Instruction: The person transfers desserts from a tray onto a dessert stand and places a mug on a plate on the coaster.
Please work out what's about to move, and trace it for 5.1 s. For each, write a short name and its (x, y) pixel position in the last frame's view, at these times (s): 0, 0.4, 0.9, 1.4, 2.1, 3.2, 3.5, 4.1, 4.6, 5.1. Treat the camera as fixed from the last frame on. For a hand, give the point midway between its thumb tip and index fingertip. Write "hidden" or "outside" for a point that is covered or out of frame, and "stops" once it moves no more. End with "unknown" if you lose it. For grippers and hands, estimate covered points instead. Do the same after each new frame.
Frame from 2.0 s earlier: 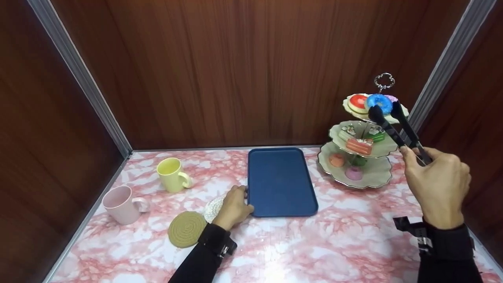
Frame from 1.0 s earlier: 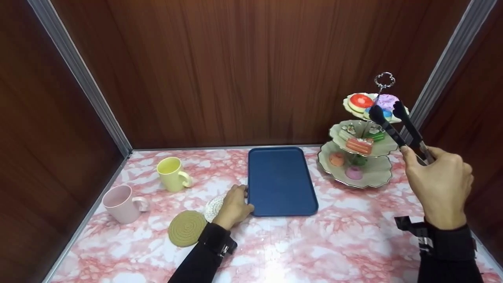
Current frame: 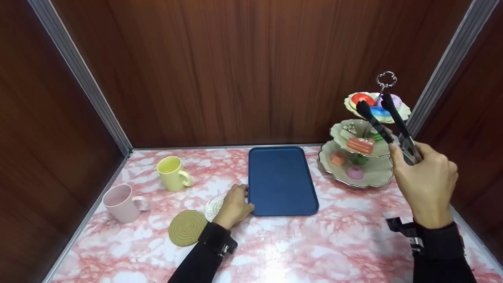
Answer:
black serving tongs: (391, 129) (379, 130) (360, 135) (343, 143) (324, 152) (309, 166) (305, 171) (302, 175) (299, 177) (297, 177)
right hand: (403, 143) (390, 145) (371, 152) (355, 158) (338, 165) (324, 177) (320, 177) (315, 182) stops

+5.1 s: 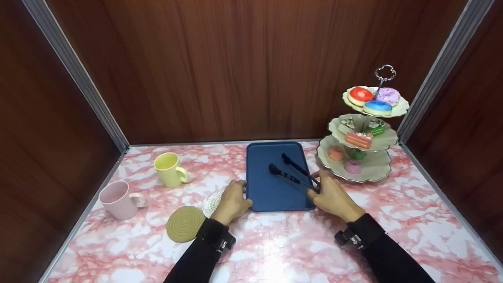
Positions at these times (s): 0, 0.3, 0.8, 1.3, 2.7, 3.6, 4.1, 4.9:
white woven coaster: (211, 204) (211, 204) (211, 204) (211, 204) (211, 204) (211, 204) (211, 204) (218, 214)
left hand: (251, 188) (252, 188) (251, 188) (251, 188) (241, 187) (224, 191) (223, 196) (223, 203)
right hand: (313, 180) (311, 181) (315, 179) (317, 181) (306, 179) (292, 185) (281, 188) (266, 199)

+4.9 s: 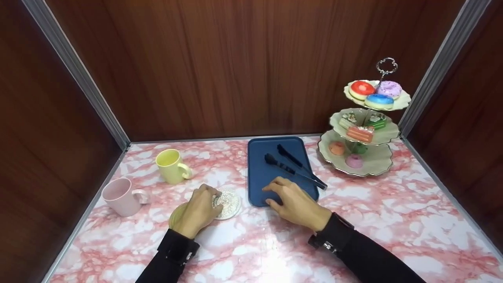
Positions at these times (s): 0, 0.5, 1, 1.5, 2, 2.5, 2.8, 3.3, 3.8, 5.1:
white woven coaster: (226, 205) (229, 210) (233, 216) (236, 218) (241, 220) (250, 223) (255, 226) (263, 227) (276, 226) (314, 225)
left hand: (225, 198) (227, 202) (230, 207) (234, 210) (239, 213) (246, 217) (252, 220) (261, 221) (273, 221) (305, 221)
right hand: (269, 193) (258, 202) (249, 212) (248, 219) (253, 221) (262, 221) (267, 222) (275, 223) (287, 223) (314, 220)

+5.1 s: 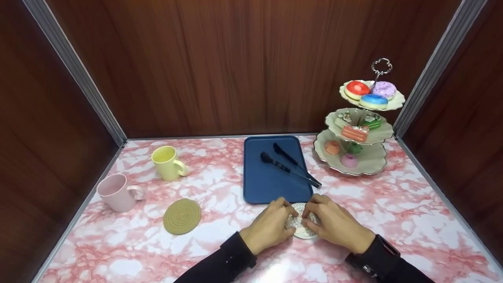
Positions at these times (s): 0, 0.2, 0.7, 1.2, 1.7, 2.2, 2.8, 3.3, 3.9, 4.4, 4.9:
white woven coaster: (303, 221) (306, 221) (316, 217) (328, 209) (346, 198) (358, 193) (371, 191) (377, 190) (376, 189) (379, 190) (383, 192)
left hand: (298, 219) (303, 219) (307, 220) (313, 220) (313, 218) (311, 216) (305, 210) (290, 203) (272, 191) (249, 181) (223, 172)
right hand: (308, 218) (312, 218) (323, 214) (335, 207) (353, 195) (367, 190) (381, 189) (386, 188) (378, 178) (365, 178) (350, 179)

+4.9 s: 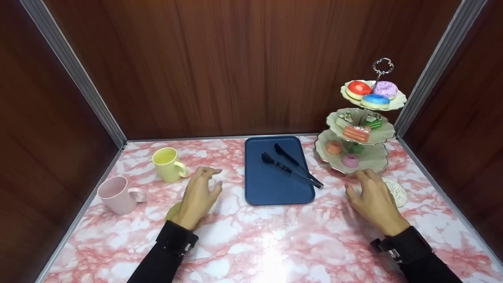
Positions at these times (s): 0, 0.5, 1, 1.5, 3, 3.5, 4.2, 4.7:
yellow mug: (167, 164) (167, 164) (167, 164) (167, 163) (170, 167) (178, 169) (203, 171) (212, 176)
left hand: (225, 173) (197, 163) (177, 159) (166, 158) (176, 160) (184, 162) (210, 163) (219, 169)
right hand: (352, 179) (334, 180) (320, 182) (304, 183) (263, 179) (250, 179) (238, 177) (236, 183)

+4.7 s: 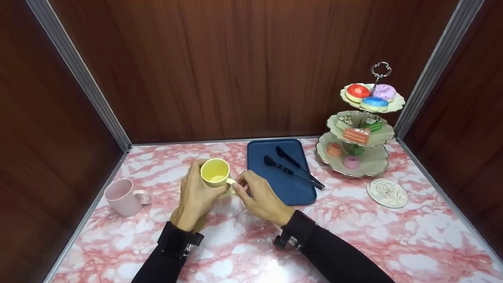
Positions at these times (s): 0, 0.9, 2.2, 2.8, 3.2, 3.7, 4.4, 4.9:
yellow mug: (216, 177) (240, 184) (293, 187) (307, 189) (313, 187) (328, 181) (354, 175) (372, 173)
left hand: (223, 171) (247, 179) (295, 181) (306, 182) (305, 183) (297, 184) (266, 184) (243, 181)
right hand: (239, 184) (261, 196) (317, 194) (333, 195) (341, 193) (355, 188) (379, 184) (394, 181)

